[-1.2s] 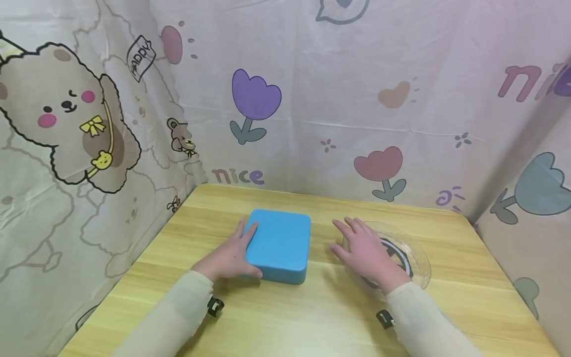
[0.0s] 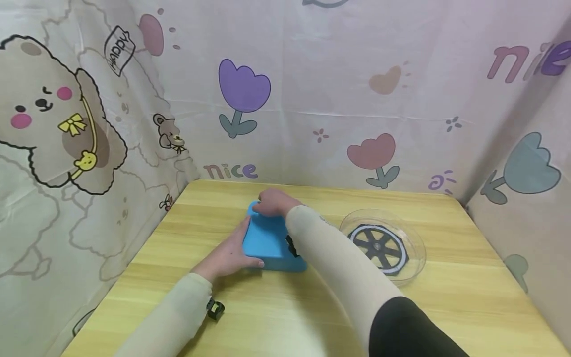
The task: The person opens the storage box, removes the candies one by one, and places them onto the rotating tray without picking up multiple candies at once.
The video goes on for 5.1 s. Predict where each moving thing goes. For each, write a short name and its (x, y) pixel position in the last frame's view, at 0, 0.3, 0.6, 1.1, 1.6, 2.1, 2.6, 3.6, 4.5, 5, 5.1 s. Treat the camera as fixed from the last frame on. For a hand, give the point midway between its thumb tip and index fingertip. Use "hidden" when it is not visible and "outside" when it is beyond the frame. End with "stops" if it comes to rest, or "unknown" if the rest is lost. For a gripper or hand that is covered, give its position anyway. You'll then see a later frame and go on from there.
left hand: (251, 238) (252, 239) (251, 244) (252, 245) (251, 246) (251, 243) (251, 239) (254, 241) (253, 226) stops
right hand: (250, 203) (250, 204) (249, 204) (248, 207) (247, 209) (250, 201) (293, 204) (299, 207) (298, 228) stops

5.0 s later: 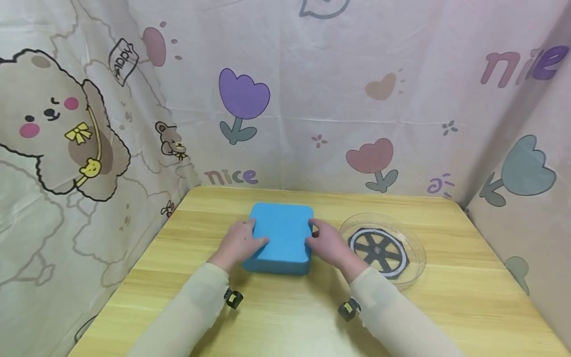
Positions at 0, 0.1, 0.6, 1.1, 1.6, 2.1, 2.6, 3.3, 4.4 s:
blue square box lid: (280, 232) (280, 232) (273, 227) (244, 221) (214, 222) (213, 230) (214, 237) (213, 239) (209, 240)
left hand: (254, 229) (253, 228) (245, 221) (223, 210) (194, 212) (193, 223) (192, 230) (195, 231) (244, 226)
right hand: (302, 230) (302, 230) (290, 226) (255, 220) (217, 218) (205, 225) (204, 233) (203, 233) (269, 219)

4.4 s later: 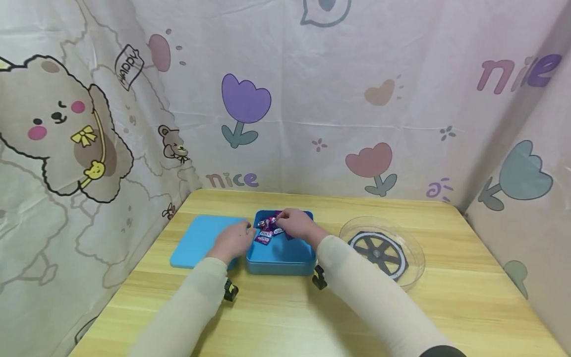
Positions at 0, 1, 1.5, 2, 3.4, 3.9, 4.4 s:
right hand: (269, 222) (284, 229) (283, 234) (284, 237) (367, 233) (369, 238) (368, 241)

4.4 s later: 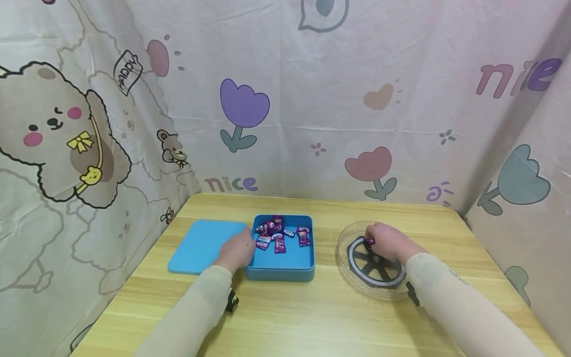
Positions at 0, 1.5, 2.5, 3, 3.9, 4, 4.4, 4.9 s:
right hand: (367, 245) (349, 237) (307, 233) (291, 236) (273, 247) stops

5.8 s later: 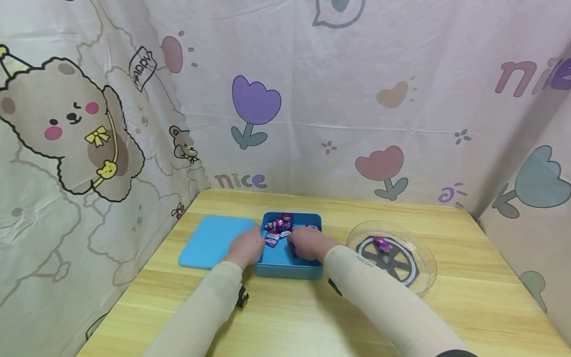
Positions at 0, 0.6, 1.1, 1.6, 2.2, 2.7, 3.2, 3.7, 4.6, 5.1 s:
purple wrapped candy: (294, 248) (295, 250) (299, 251) (304, 243) (321, 234) (340, 235) (353, 235) (361, 239) (359, 248) (358, 249)
right hand: (284, 252) (286, 254) (291, 252) (297, 244) (316, 237) (334, 237) (349, 237) (356, 239) (355, 245) (353, 243)

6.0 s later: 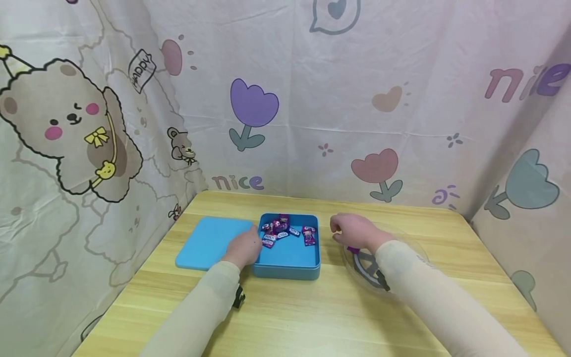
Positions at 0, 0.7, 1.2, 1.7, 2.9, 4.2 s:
right hand: (329, 237) (311, 233) (301, 234) (295, 236) (295, 239) (289, 240)

